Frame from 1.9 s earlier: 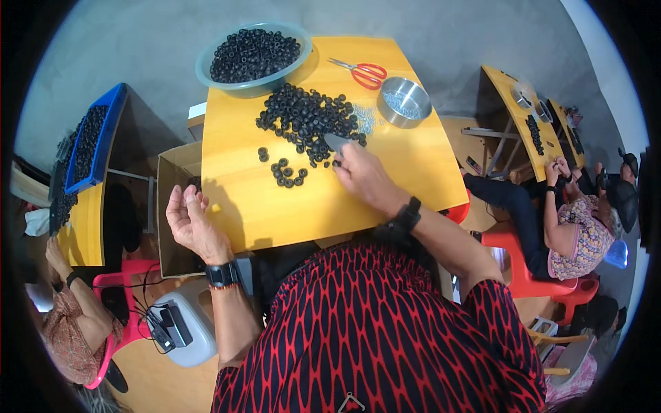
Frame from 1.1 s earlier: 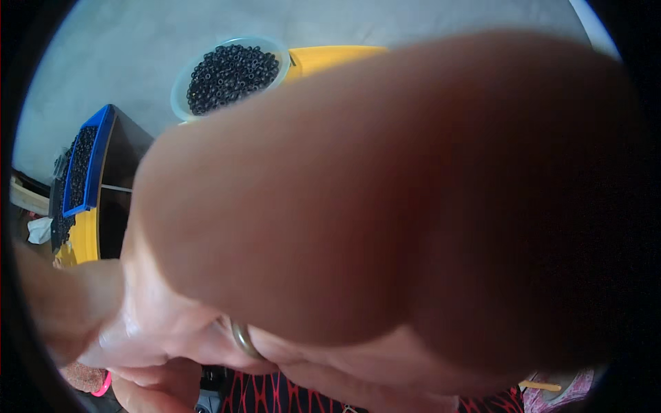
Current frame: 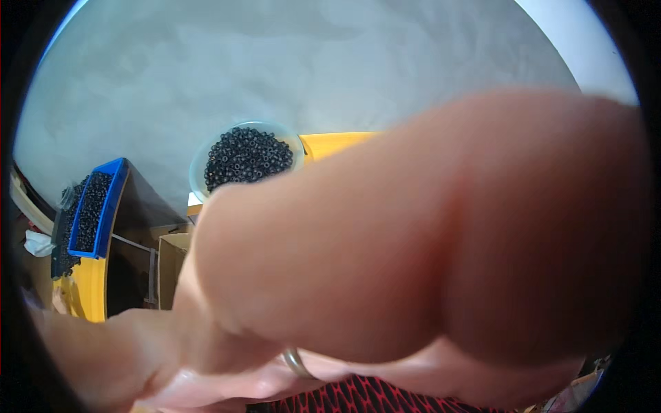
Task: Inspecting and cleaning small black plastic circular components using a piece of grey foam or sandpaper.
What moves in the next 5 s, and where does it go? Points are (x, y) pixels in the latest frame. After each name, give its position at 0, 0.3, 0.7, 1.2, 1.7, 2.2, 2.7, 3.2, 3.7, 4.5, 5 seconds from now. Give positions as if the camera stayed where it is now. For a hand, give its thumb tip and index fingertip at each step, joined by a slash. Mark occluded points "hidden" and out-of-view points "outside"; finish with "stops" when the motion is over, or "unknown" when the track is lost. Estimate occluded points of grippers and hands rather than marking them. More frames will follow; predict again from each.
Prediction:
small black plastic ring cap: hidden hidden (346, 288) (336, 317) (324, 316) (324, 317) (322, 309) (323, 311) (319, 308) (314, 316) (303, 327)
left hand: (347, 407)/(271, 25) outside/(287, 124) (330, 296)/(329, 269) (332, 322)/(333, 316) (325, 318)/(325, 315) (324, 318)/(327, 314) (322, 314)/(319, 306) (322, 315)/(319, 305) (314, 311)/(311, 299) (303, 314)/(308, 308) (299, 324)/(300, 321)
right hand: (370, 307)/(373, 286) (370, 305)/(371, 281) (351, 292)/(350, 267) (341, 315)/(335, 294) (359, 284)/(368, 272) (356, 282)/(363, 271) (365, 282)/(367, 265) (354, 293)/(354, 275) (333, 305)/(329, 288) (336, 308)/(327, 300) (324, 299)/(326, 290)

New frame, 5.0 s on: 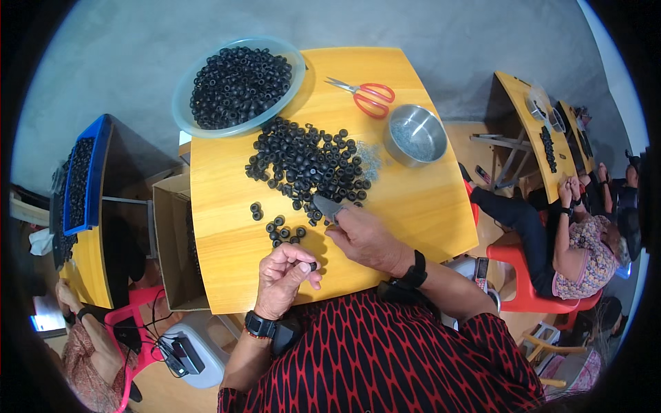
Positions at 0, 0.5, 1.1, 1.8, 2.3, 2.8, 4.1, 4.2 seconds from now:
small black plastic ring cap: (312, 266) (330, 236) (324, 242) (324, 232) (319, 233) (322, 226) (323, 231) (322, 231)
left hand: (307, 263)/(309, 259) (316, 251)/(314, 243) (323, 244)/(322, 237) (323, 238)/(319, 221) (319, 236)/(314, 231) (315, 228)/(317, 222) (319, 234)/(314, 225) (319, 234)/(314, 225)
right hand: (334, 231)/(337, 220) (336, 242)/(329, 220) (338, 238)/(332, 213) (338, 228)/(347, 222) (329, 232)/(324, 210) (330, 227)/(327, 201) (343, 224)/(338, 212) (344, 225)/(341, 215)

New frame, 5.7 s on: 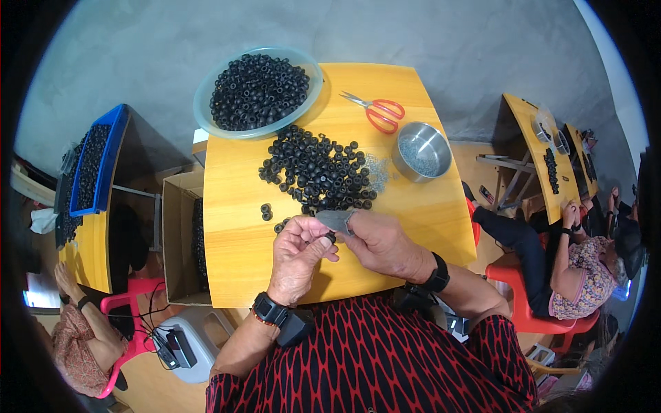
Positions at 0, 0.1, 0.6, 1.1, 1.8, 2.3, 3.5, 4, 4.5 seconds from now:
left hand: (326, 237)/(321, 227) (326, 236)/(319, 223) (325, 234)/(317, 215) (325, 232)/(315, 212) (327, 234)/(318, 214) (332, 235)/(330, 222) (327, 226)/(317, 210) (319, 226)/(324, 222) (323, 228)/(329, 231)
right hand: (344, 237)/(352, 232) (343, 235)/(350, 229) (341, 229)/(349, 224) (338, 226)/(332, 207) (339, 229)/(332, 216) (344, 233)/(349, 227) (337, 248)/(343, 225) (334, 243)/(346, 229) (332, 242)/(344, 228)

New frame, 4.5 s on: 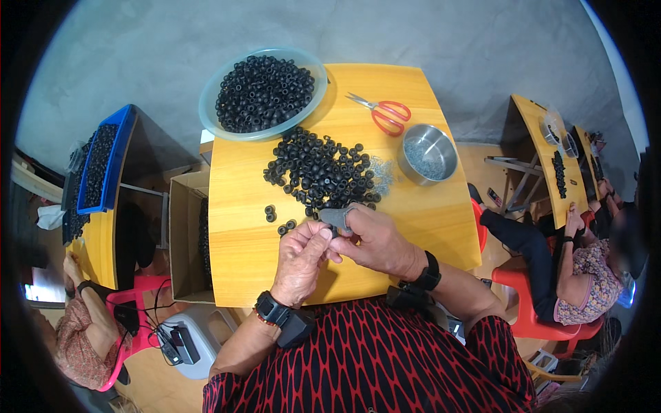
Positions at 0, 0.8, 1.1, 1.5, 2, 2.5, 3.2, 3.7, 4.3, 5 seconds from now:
right hand: (335, 244)/(347, 230) (329, 245)/(343, 233) (330, 245)/(343, 229) (332, 242)/(347, 230) (333, 247)/(346, 236) (334, 250)/(350, 235) (339, 243)/(350, 231) (347, 221)/(337, 208) (335, 230)/(330, 226) (340, 228)/(334, 226)

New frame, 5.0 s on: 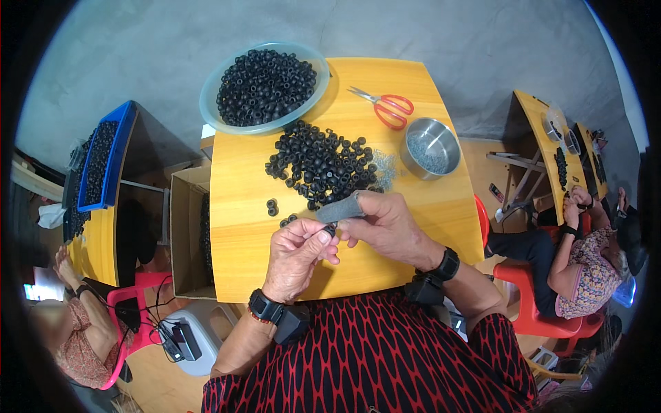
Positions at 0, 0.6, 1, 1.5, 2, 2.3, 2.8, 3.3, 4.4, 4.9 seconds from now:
left hand: (322, 230)/(327, 231) (326, 235)/(326, 235) (327, 232)/(327, 236) (328, 246)/(320, 245) (332, 242)/(326, 242) (331, 240)/(327, 238) (330, 241)/(326, 236) (329, 237)/(322, 237) (324, 228)/(326, 223) (325, 229)/(325, 225)
right hand: (343, 223)/(337, 221) (348, 234)/(349, 227) (347, 232)/(353, 227) (348, 240)/(347, 234) (346, 236)/(339, 231) (348, 232)/(341, 223) (347, 233)/(341, 225) (340, 233)/(336, 225) (344, 227)/(337, 215) (341, 225)/(331, 216)

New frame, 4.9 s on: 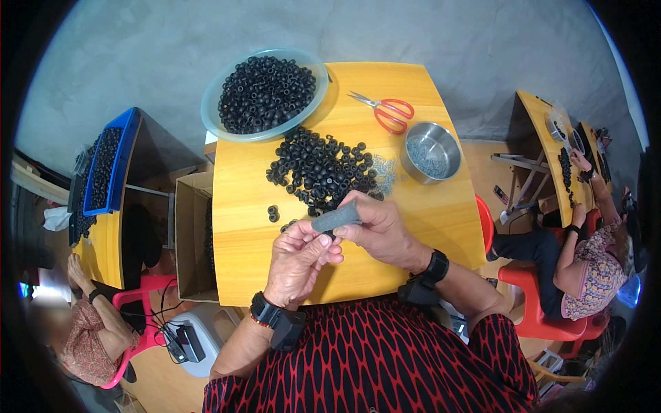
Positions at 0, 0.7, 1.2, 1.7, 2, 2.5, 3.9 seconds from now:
small black plastic ring cap: (329, 234) (327, 235) (332, 235) (328, 237) (329, 239) (331, 242) (240, 224)
left hand: (324, 235)/(324, 230) (321, 234)/(324, 226) (325, 236)/(324, 232) (325, 238)/(326, 237) (330, 239)/(329, 240) (324, 242)/(331, 241) (233, 227)/(249, 226)
right hand: (339, 231)/(329, 222) (338, 238)/(327, 224) (335, 249)/(345, 234) (333, 250)/(345, 238) (339, 255)/(347, 243) (331, 254)/(350, 240) (360, 235)/(357, 221)

